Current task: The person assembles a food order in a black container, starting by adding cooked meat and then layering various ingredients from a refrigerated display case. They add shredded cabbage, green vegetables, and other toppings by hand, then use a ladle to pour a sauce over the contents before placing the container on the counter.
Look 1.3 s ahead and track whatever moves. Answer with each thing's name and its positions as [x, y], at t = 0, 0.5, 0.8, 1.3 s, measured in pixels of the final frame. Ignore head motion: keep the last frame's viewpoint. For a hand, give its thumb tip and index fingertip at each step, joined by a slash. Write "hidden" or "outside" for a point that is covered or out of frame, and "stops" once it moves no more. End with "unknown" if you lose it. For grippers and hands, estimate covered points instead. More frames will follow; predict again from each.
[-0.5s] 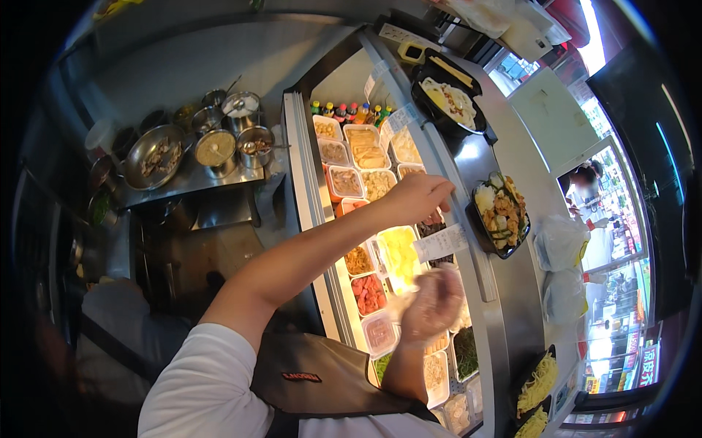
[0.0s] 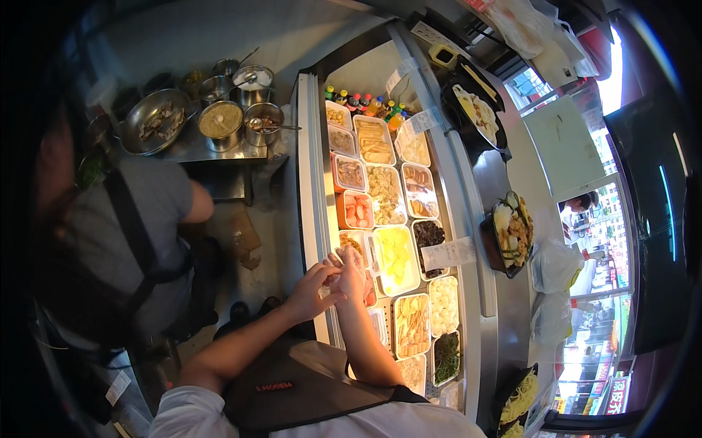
left hand: [345, 299]/[343, 274] [269, 282]/[264, 283] [205, 301]/[198, 304] [153, 330]/[149, 328]
right hand: [349, 251]/[345, 246] [261, 275]/[262, 266] [200, 305]/[204, 288] [153, 374]/[146, 344]

